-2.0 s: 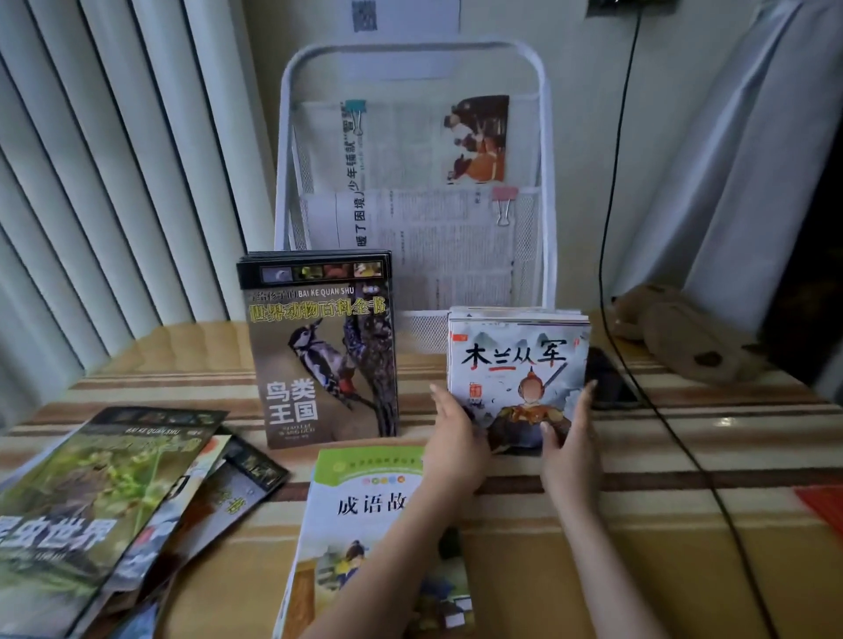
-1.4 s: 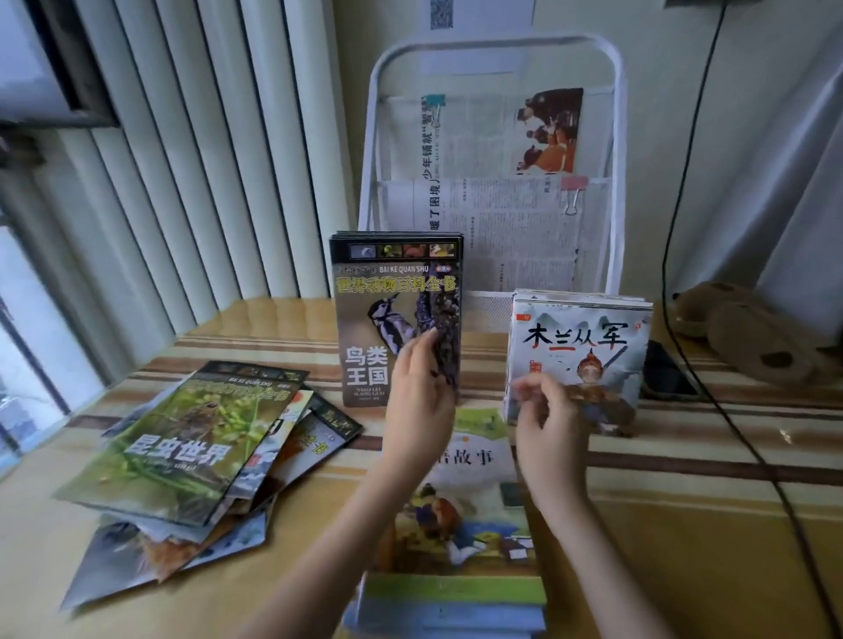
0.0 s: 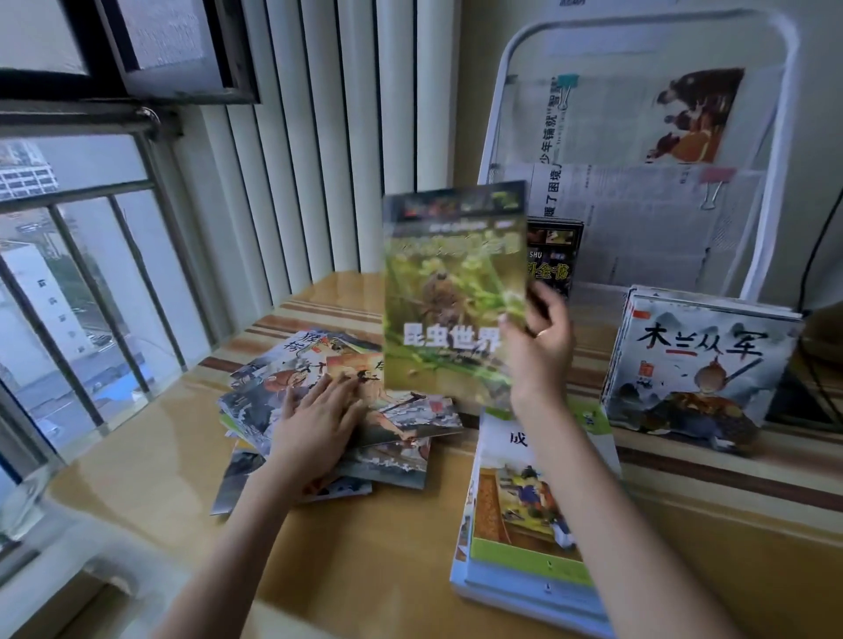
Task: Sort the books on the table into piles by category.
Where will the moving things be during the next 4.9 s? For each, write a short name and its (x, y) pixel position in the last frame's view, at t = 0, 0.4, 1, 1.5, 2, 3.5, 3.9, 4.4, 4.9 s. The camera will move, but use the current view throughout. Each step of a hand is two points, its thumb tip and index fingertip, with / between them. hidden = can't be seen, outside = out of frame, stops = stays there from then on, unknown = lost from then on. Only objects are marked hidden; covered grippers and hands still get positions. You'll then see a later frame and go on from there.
green insect encyclopedia (昆虫世界): (454, 296) (497, 308) stops
orange Kuafu picture books (夸父追日): (375, 402) (375, 402) (354, 401) (356, 394) (358, 365) (682, 378) (693, 370) stops
left hand: (357, 397)/(353, 377) (327, 392)/(329, 365) (291, 374)/(250, 368) (281, 369)/(259, 372) (313, 394)/(303, 363) (673, 396)/(608, 336) (690, 388)/(616, 311) (676, 381)/(608, 313) (385, 357)/(384, 338)
right hand: (497, 320)/(528, 283) (539, 347)/(542, 329) (389, 411)/(418, 392) (378, 423)/(433, 381) (395, 396)/(397, 389) (704, 384)/(789, 366) (718, 378)/(782, 361) (708, 386)/(800, 367) (472, 389)/(461, 403)

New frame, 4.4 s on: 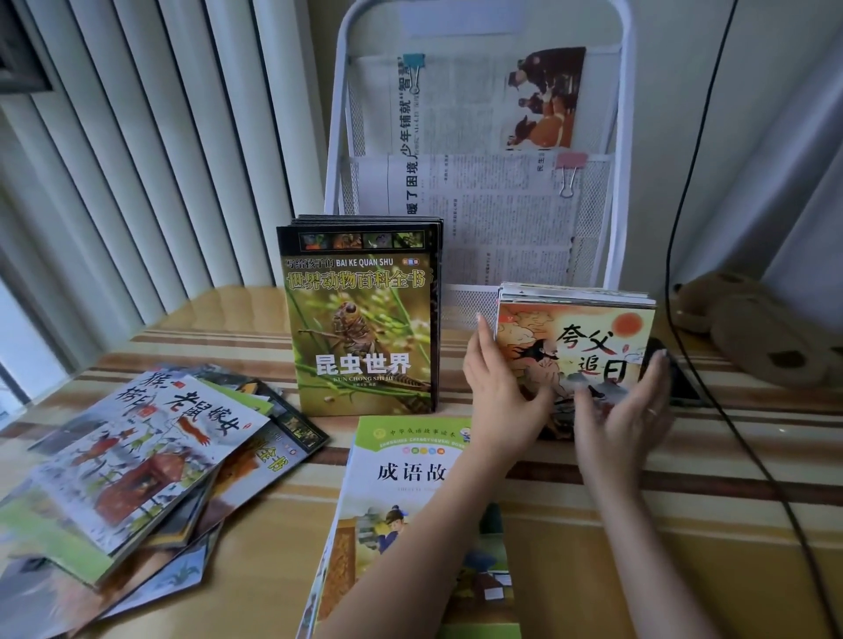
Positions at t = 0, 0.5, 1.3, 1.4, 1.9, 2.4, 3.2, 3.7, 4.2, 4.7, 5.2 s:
white mouse wedding picture book (老鼠嫁女): (151, 458) (151, 458) (227, 439) (222, 431) (521, 321) (572, 363) stops
green idiom crossword book (成语填字): (53, 538) (53, 538) (53, 538) (53, 538) (53, 538) (53, 538) (150, 486) (391, 494) (394, 535) (406, 525) (406, 525)
monkey and moon picture books (猴子捞月): (129, 398) (129, 398) (129, 398) (129, 398) (129, 398) (129, 398) (129, 398) (129, 398) (129, 398) (159, 444) (214, 458)
left hand: (550, 382)/(478, 316) (224, 401)/(225, 376) (151, 440)/(135, 428) (145, 442)/(144, 422) (465, 386)/(413, 319) (530, 408)/(471, 360) (136, 454)/(100, 438) (384, 474)/(345, 413) (364, 516)/(333, 449) (111, 471)/(79, 461) (137, 494)/(134, 488)
right hand: (581, 384)/(661, 354) (315, 433)/(302, 453) (219, 449)/(275, 402) (233, 430)/(261, 404) (566, 351)/(604, 321) (584, 407)/(658, 371) (151, 487)/(217, 433) (433, 471)/(478, 423) (415, 515)/(473, 431) (184, 459)/(240, 421) (241, 438)/(269, 429)

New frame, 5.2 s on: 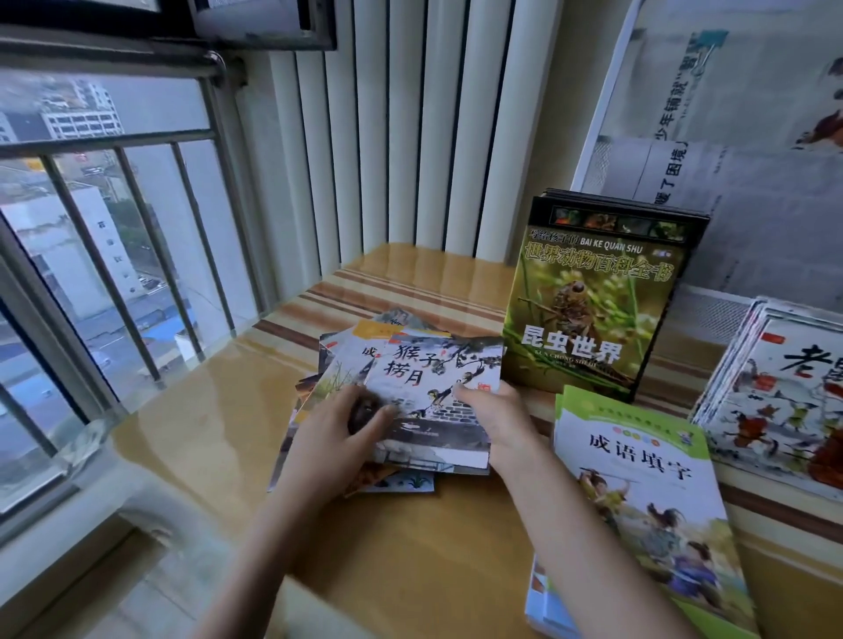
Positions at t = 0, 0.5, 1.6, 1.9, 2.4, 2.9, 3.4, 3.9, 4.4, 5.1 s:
monkey and moon picture books (猴子捞月): (428, 393) (426, 360) (449, 349) (445, 330) (433, 337) outside (825, 406) (832, 417) stops
yellow idiom stories book (成语故事): (345, 362) (345, 362) (345, 362) (345, 362) (345, 362) (345, 362) (345, 362) (345, 362) (387, 385) (638, 463)
left hand: (392, 404)/(379, 399) (344, 359)/(353, 363) (395, 387)/(388, 350) (405, 380)/(386, 343) (410, 379)/(376, 357) (766, 417)/(717, 352) (747, 443)/(689, 367) (598, 354)/(568, 304) (360, 378)/(334, 362) (541, 451)/(563, 418)
right hand: (452, 383)/(467, 381) (453, 361)/(475, 345) (476, 362)/(490, 364) (477, 338)/(521, 315) (479, 341)/(507, 320) outside (836, 439)/outside (842, 417)/outside (389, 397)/(417, 371) (660, 411)/(670, 384)

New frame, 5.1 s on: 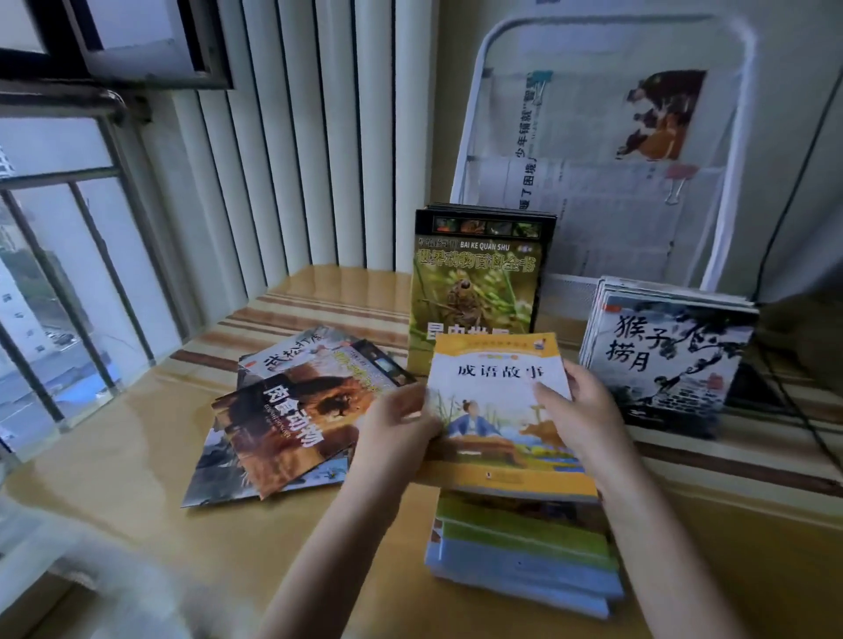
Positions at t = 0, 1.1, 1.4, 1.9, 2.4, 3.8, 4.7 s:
yellow idiom stories book (成语故事): (503, 415) (522, 452) stops
lion cover encyclopedia (肉食动物): (310, 415) (327, 415) (345, 317) (401, 320) (401, 316) (479, 290) (476, 294)
Wu Song tiger picture books (武松打虎): (292, 356) (292, 356) (292, 356) (292, 356) (292, 356) (292, 356) (312, 363)
left hand: (435, 422)/(450, 391) (291, 364)/(270, 396) (285, 327)/(293, 331) (369, 353)/(350, 335) (367, 367)/(335, 349) (420, 338)/(382, 309) (259, 383)/(238, 360)
right hand: (529, 375)/(540, 353) (374, 400)/(381, 394) (396, 348)/(396, 351) (450, 359)/(464, 333) (454, 356)/(457, 337) (512, 333)/(520, 341) (341, 373)/(356, 345)

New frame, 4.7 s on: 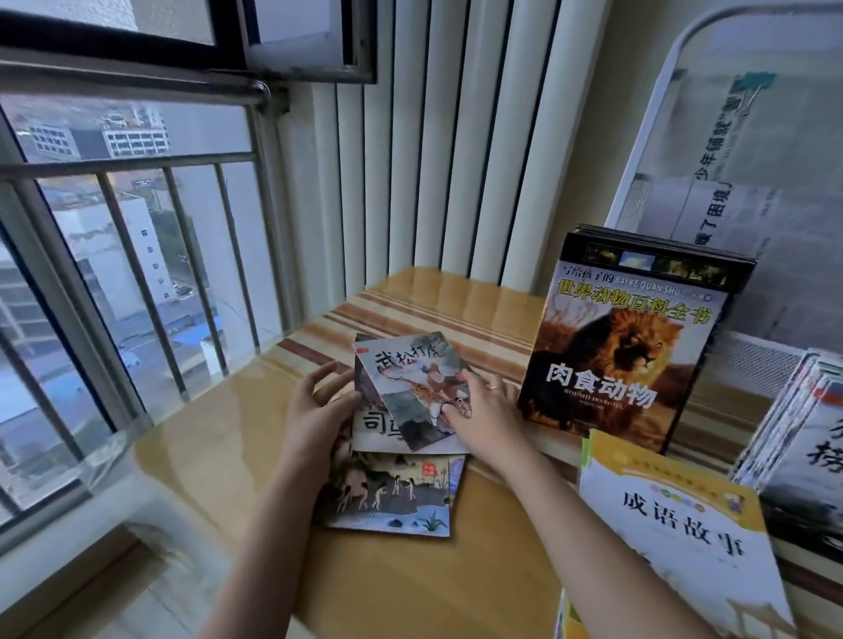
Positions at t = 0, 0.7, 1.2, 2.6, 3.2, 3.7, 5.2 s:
Wu Song tiger picture books (武松打虎): (419, 387) (427, 370) (444, 415) (428, 387) (428, 383) (434, 357) outside
left hand: (360, 395)/(342, 366) (368, 382)/(372, 362) (343, 391)/(336, 375) (359, 364)/(362, 367) (357, 367)/(370, 359) (395, 377)/(363, 356) outside/(734, 417)
right hand: (443, 400)/(460, 369) (454, 374)/(466, 377) (469, 407)/(478, 401) (459, 386)/(470, 368) (457, 388)/(473, 375) (464, 359)/(487, 328) outside

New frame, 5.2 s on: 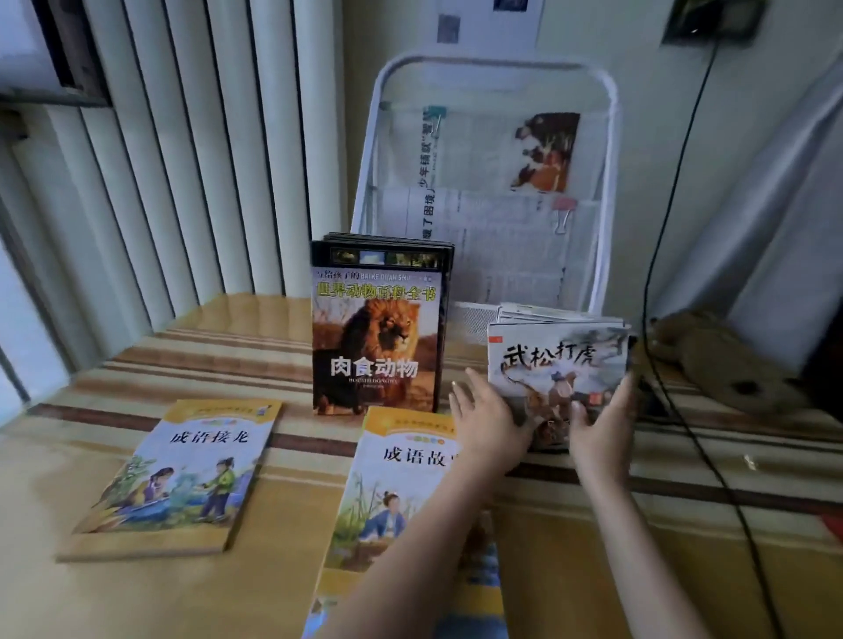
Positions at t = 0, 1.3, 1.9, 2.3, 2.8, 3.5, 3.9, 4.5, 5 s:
yellow idiom chain book (成语接龙): (182, 474) (182, 474) (175, 475) (183, 425) (413, 470) (415, 518) (426, 476) (410, 489) (413, 488)
stack of green and blue idiom books (成语故事): hidden (391, 621) (391, 621) (391, 621) (391, 621) (413, 637) (329, 550) (430, 355) hidden
left hand: (536, 410)/(469, 366) (285, 399)/(284, 367) (146, 446)/(147, 465) (142, 377)/(160, 377) (373, 407)/(380, 396) (370, 443)/(388, 453) (402, 414)/(382, 348) (408, 377)/(367, 314) (396, 389)/(392, 420)
right hand: (583, 403)/(635, 370) (396, 401)/(369, 408) (238, 450)/(252, 428) (262, 371)/(267, 368) (466, 413)/(481, 428) (438, 486)/(474, 433) (467, 397)/(556, 319) (463, 403)/(465, 368) (452, 386)/(464, 414)

